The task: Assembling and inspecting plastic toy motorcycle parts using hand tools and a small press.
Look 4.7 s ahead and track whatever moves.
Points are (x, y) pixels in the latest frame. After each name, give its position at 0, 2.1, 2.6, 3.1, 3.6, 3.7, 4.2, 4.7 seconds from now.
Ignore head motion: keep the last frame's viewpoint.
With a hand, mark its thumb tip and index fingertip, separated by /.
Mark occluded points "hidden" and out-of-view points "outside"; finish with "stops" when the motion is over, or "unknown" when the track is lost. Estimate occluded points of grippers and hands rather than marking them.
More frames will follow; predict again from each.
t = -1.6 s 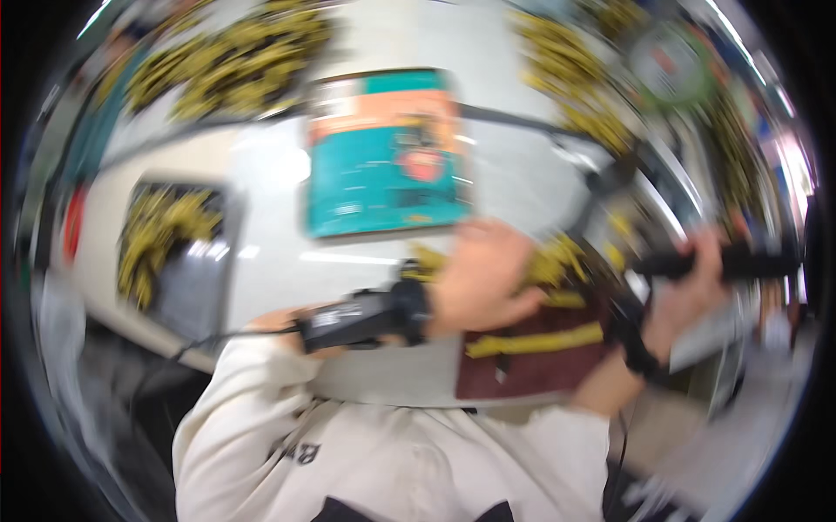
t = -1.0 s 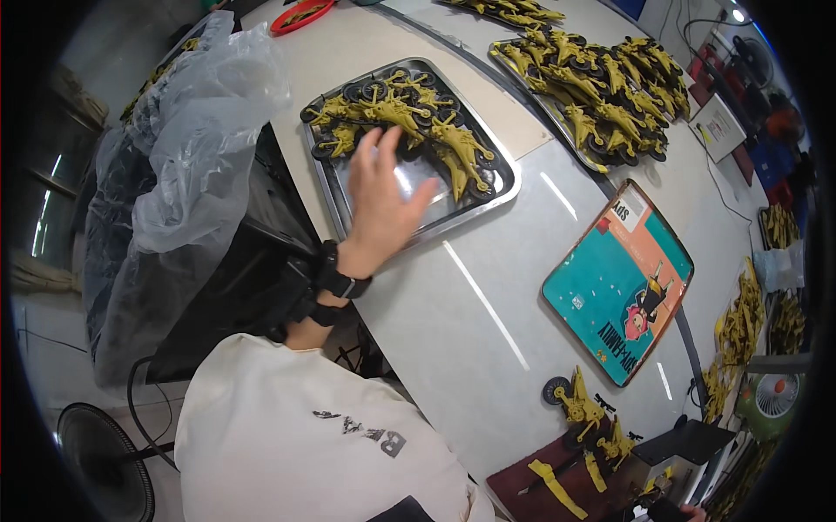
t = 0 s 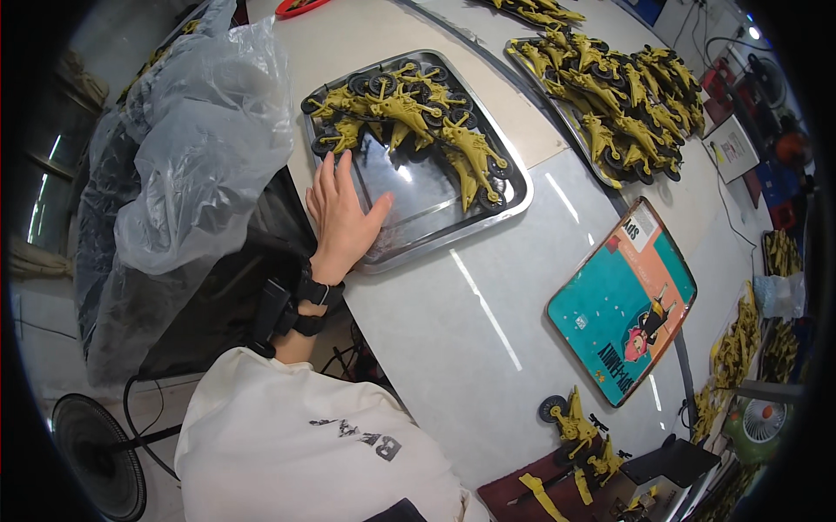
yellow toy motorcycle: (342, 133) (648, 493) (678, 482) (680, 480) (683, 480) (683, 481) (695, 438) (476, 175)
left hand: (385, 197)/(345, 155) (669, 483)/(673, 481) (701, 488)/(698, 479) (706, 485)/(703, 480) (711, 490)/(706, 478) (714, 488)/(706, 477) (712, 440)/(727, 426) (495, 208)/(516, 160)

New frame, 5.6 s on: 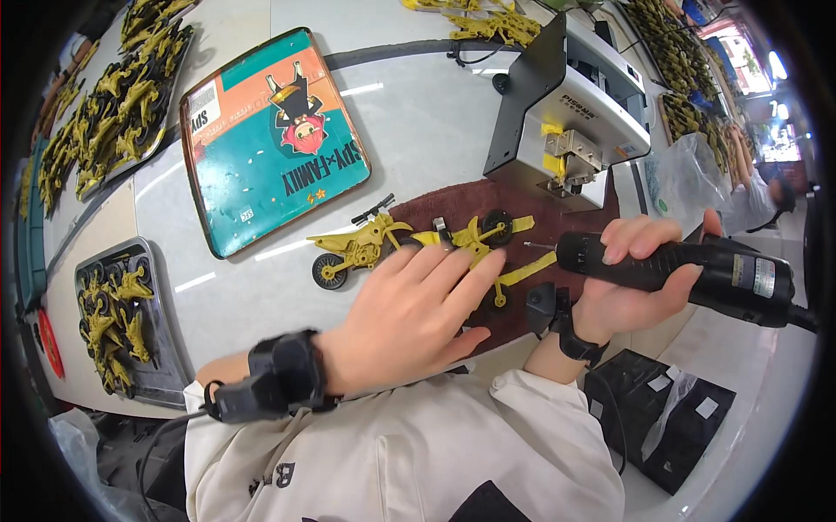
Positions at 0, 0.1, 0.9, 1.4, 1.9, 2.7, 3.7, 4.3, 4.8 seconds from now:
black electric screwdriver: (673, 271) (675, 262) (655, 221) (632, 238) (613, 211) (689, 171) (642, 229) (655, 195) (608, 146)
left hand: (474, 330)/(485, 243) (473, 313)/(499, 233) (471, 288)/(473, 201) (471, 289)/(470, 202) (474, 289)/(490, 224) stops
right hand: (704, 276)/(706, 201) (706, 270)/(708, 198) (643, 215)/(662, 139) (602, 248)/(631, 159) (579, 212)/(596, 158) (677, 134)/(697, 115) (631, 227)/(657, 156) (649, 184)/(657, 129) (569, 134)/(587, 108)

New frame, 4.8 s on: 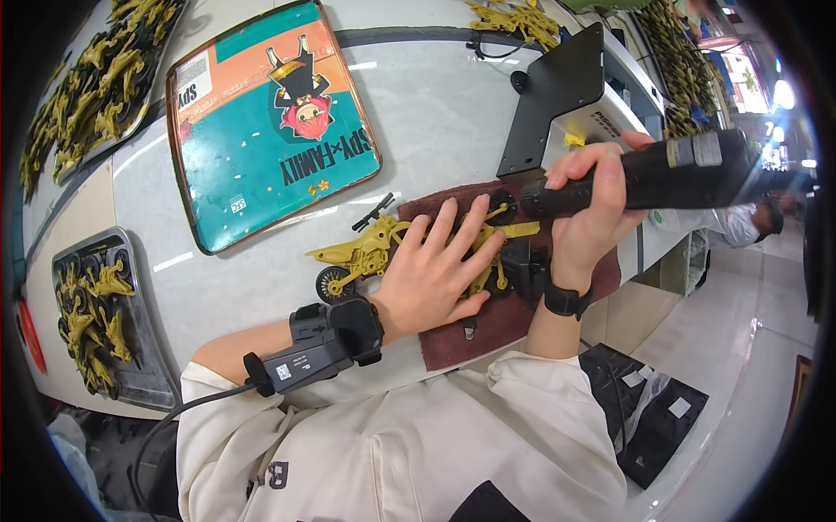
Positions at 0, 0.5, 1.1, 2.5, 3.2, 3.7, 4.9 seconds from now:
black electric screwdriver: (643, 176) (713, 259) (683, 288) (637, 295) (664, 330) (652, 337) (633, 331)
left hand: (480, 293)/(500, 236) (477, 291)/(500, 235) (477, 291)/(498, 236) (482, 299)/(479, 290) (494, 291)/(489, 283) (482, 300)/(480, 292) (479, 299)/(501, 236)
right hand: (611, 160)/(624, 132) (733, 236)/(743, 201) (680, 281)/(692, 221) (657, 314)/(650, 226) (686, 338)/(690, 269) (677, 366)/(683, 271) (567, 335)/(618, 276)

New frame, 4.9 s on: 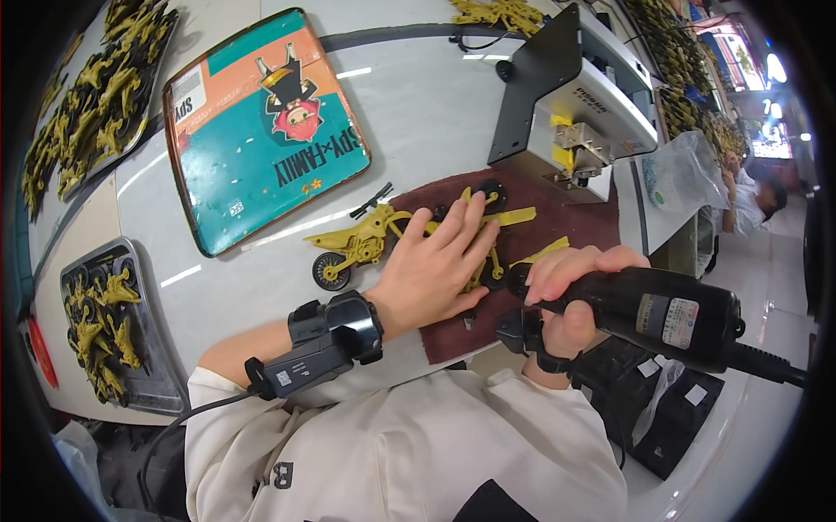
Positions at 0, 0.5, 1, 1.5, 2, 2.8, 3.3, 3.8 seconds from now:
black electric screwdriver: (634, 307) (712, 180) (615, 343) (607, 330) (661, 274) (686, 309) (737, 203) (714, 194)
yellow toy motorcycle: (483, 239) (481, 244) (480, 246) (477, 237) (81, 317) hidden hidden hidden
yellow toy motorcycle: (358, 241) (358, 241) (358, 241) (358, 241) (358, 241) (401, 252) (476, 260) (484, 260)
left hand: (479, 289)/(496, 223) (475, 295)/(498, 223) (464, 291)/(494, 224) (469, 291)/(494, 224) (91, 309)/(66, 307) (380, 271)/(388, 220) (473, 285)/(477, 205) (485, 304)/(482, 206)
right hand: (563, 315)/(612, 251) (693, 142)/(712, 123) (582, 373)/(630, 263) (523, 328)/(590, 273) (686, 270)/(682, 233) (690, 306)/(706, 262) (727, 160)/(748, 143) (695, 159)/(713, 132)

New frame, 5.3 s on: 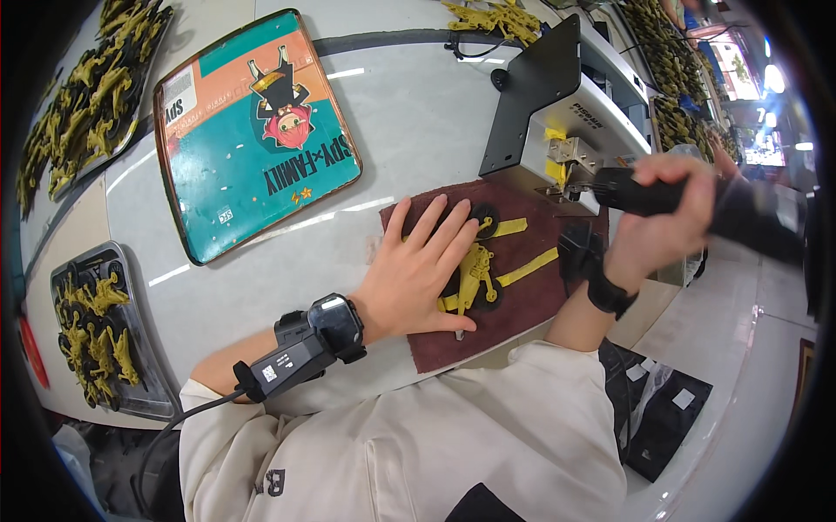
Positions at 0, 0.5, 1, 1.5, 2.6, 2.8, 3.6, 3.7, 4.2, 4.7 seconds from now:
black electric screwdriver: (699, 205) (631, 297) (617, 283) (698, 201) (708, 256) (703, 207) (624, 332) (621, 334) (704, 217) (615, 378)
right hand: (705, 173)/(716, 147) (597, 318)/(651, 206) (560, 278)/(610, 218) (689, 176)/(705, 145) (715, 223)/(731, 183) (691, 180)/(701, 149) (588, 336)/(625, 273) (574, 332)/(617, 277) (706, 175)/(734, 155) (586, 408)/(654, 292)

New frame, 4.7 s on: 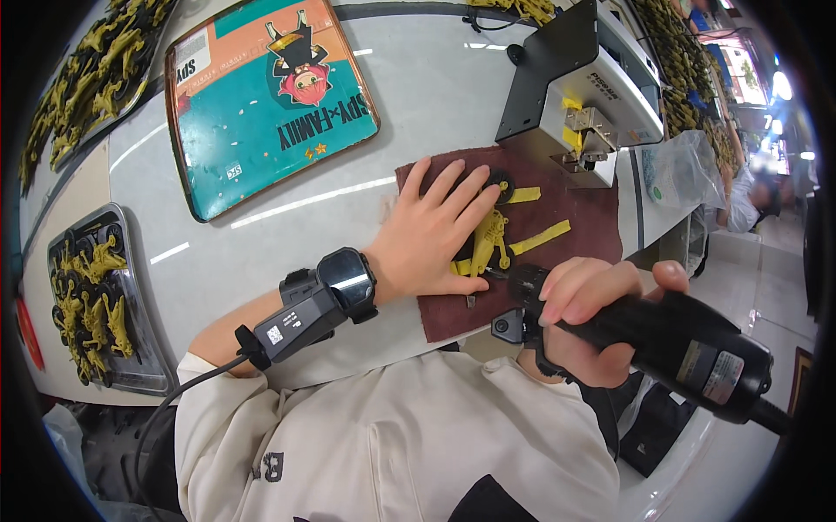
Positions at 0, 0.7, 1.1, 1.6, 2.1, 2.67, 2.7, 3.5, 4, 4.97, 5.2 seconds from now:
black electric screwdriver: (647, 333) (675, 303) (647, 208) (650, 216) (649, 214) (648, 214) (647, 211) (660, 209) (648, 144) stops
teal Spy x Family tray: (270, 104) (270, 104) (270, 104) (270, 92) hidden (32, 229) stops
yellow toy motorcycle: (489, 231) (486, 248) (65, 322) (50, 312) hidden hidden hidden hidden hidden hidden hidden
large metal tray piled with toy motorcycles: (102, 76) (102, 76) (102, 76) (102, 76) (102, 76) (102, 76) (102, 76) (107, 60) (117, 60) (141, 22) (147, 10)
clear plastic bag of screws: (682, 170) (682, 170) (682, 170) (682, 170) (682, 170) (682, 170) (682, 170) (682, 170) (682, 170) (669, 177) (667, 179)
left hand: (484, 280)/(497, 188) (479, 276)/(505, 203) (93, 300)/(57, 302) (199, 198)/(214, 175) unknown
right hand: (620, 365)/(680, 247) (689, 286)/(692, 218) (631, 183)/(651, 151) (627, 192)/(642, 163) (629, 188)/(645, 160) (621, 188)/(640, 162) (619, 187)/(638, 160) (622, 222)/(641, 193) (687, 208)/(684, 209) (676, 192)/(672, 192) (673, 196)/(671, 192)

